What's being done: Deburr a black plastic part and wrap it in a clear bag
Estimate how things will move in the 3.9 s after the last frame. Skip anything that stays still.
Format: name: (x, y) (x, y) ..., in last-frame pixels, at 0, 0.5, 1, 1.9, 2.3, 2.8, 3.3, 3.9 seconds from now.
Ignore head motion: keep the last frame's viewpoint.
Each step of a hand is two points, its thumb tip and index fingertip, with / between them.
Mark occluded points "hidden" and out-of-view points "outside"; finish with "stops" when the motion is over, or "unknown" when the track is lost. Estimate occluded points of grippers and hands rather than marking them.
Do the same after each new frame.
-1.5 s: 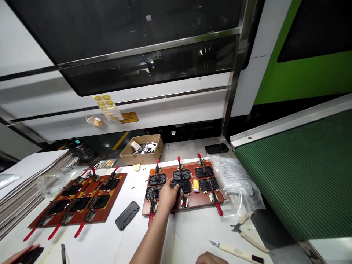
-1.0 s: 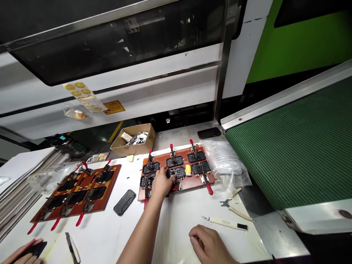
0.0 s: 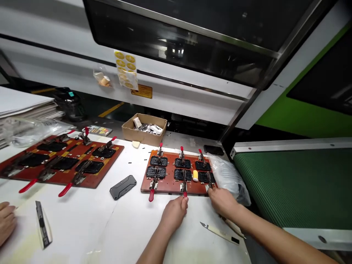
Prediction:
black plastic part: (206, 177) (206, 178) (179, 218) (175, 233) (176, 235) (177, 238) (178, 242) (183, 254)
cream-handled nippers: (227, 216) (227, 216) (227, 216) (227, 216) (227, 216) (227, 216) (237, 206) (224, 238)
left hand: (187, 197)/(187, 209) (179, 202)/(177, 212) (188, 221)/(178, 201) (184, 232)/(178, 218) unknown
right hand: (216, 197)/(213, 196) (197, 172)/(201, 171) (195, 233)/(192, 225) (231, 195)/(226, 191) (225, 184)/(222, 174) (233, 201)/(227, 196) (242, 216)/(237, 219) (232, 248)/(223, 245)

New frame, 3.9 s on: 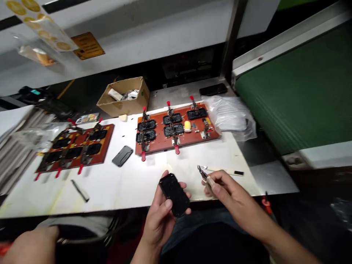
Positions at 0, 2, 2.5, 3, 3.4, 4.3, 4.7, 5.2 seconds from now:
black plastic part: (174, 194) (155, 181) (165, 190) (178, 200) (183, 207) (194, 211) (188, 205) (186, 200)
cream-handled nippers: (207, 179) hidden hidden (230, 154) stops
cream craft knife: (228, 172) hidden hidden (200, 206) (190, 217) (212, 197) (215, 201) (205, 192)
left hand: (173, 198)/(167, 175) (157, 191)/(149, 165) unknown

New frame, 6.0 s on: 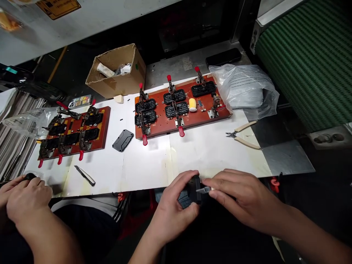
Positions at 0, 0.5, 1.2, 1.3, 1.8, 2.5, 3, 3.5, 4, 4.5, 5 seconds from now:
black plastic part: (195, 190) (193, 189) (171, 172) (173, 167) (181, 165) (180, 164) (181, 164) stops
cream craft knife: (207, 190) (230, 153) stops
small yellow tool: (193, 105) (193, 105) (193, 105) (189, 104) (191, 158) (193, 151) (196, 149) (191, 157) (199, 172) (192, 158) (202, 172)
left hand: (192, 202)/(198, 174) (194, 199)/(197, 171) (177, 177)/(167, 156) (178, 171)/(168, 153) (187, 176)/(174, 151) (186, 175)/(175, 151) (187, 175)/(177, 151) (187, 174)/(177, 152) (188, 175)/(180, 153) stops
right hand: (214, 192)/(201, 184) (219, 156)/(214, 148) (187, 141)/(183, 132) (185, 113)/(186, 111) (184, 158)/(181, 153) (184, 157)/(182, 149) (185, 154)/(182, 147) (183, 160)/(176, 155) (194, 169)/(182, 167) (192, 162)/(182, 159) (193, 164)/(184, 161)

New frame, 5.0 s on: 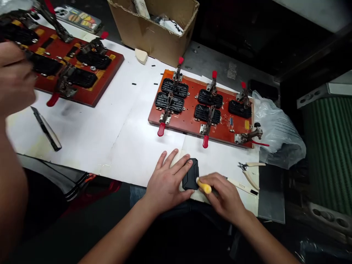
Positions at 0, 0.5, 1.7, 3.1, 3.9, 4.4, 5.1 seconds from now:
black plastic part: (190, 175) (189, 173) (192, 173) (135, 231) (142, 226) (259, 247) (217, 202)
small yellow tool: (205, 188) (197, 164) (225, 112) (224, 115) stops
red air blow gun: hidden hidden hidden (196, 234) (242, 235) (262, 223) (251, 217)
left hand: (192, 187)/(192, 161) (190, 186)/(192, 160) (188, 187)/(193, 160) (134, 247)/(135, 209) (149, 233)/(151, 201) outside/(261, 210) (222, 218)/(215, 172)
right hand: (204, 179)/(197, 173) (202, 176)/(196, 170) (240, 116)/(240, 110) (193, 233)/(199, 224) (242, 241)/(235, 220) (252, 220)/(251, 211) (227, 225)/(225, 224)

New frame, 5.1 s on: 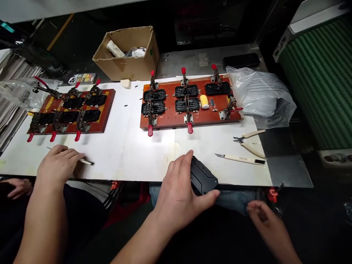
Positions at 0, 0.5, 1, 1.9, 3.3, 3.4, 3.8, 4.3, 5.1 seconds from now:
black plastic part: (202, 177) (197, 187) (193, 169) (195, 175) (200, 196) (200, 196) (197, 195) (210, 201) (213, 198)
small clear bag: hidden hidden hidden (261, 123) (211, 169) (209, 171) (210, 170) (202, 170) (201, 164)
left hand: (214, 191)/(194, 151) (209, 200)/(188, 158) (189, 170)/(186, 169) (186, 167)/(187, 169) (188, 181)/(189, 185) (188, 182)/(188, 186) (184, 181)/(186, 186) (195, 189)/(196, 193) (200, 193)/(204, 187)
right hand: (248, 208)/(248, 208) (210, 190)/(208, 200) (252, 131)/(251, 125) (259, 135)/(252, 143) (219, 172)/(222, 175) (218, 173)/(222, 178) (224, 170)/(223, 173) (209, 179)/(212, 183) (209, 182)/(206, 183)

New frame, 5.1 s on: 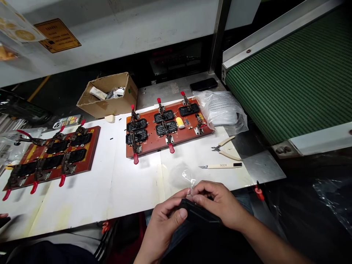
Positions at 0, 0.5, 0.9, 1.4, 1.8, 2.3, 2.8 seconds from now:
black plastic part: (199, 212) (194, 206) (190, 201) (175, 189) (187, 200) (199, 200) (201, 203)
small clear bag: (184, 180) (180, 183) (185, 184) (187, 181) (194, 188) (201, 197) (201, 206)
left hand: (186, 210)/(190, 203) (186, 208)/(189, 198) (176, 200)/(176, 193) (168, 189)/(166, 187) (189, 204)/(188, 198) (192, 202)/(187, 188) (189, 195)/(188, 203)
right hand: (192, 197)/(191, 199) (197, 191)/(198, 185) (202, 187)/(200, 186) (198, 205)/(189, 199) (197, 200)/(185, 192) (209, 194)/(202, 188) (211, 191)/(206, 179)

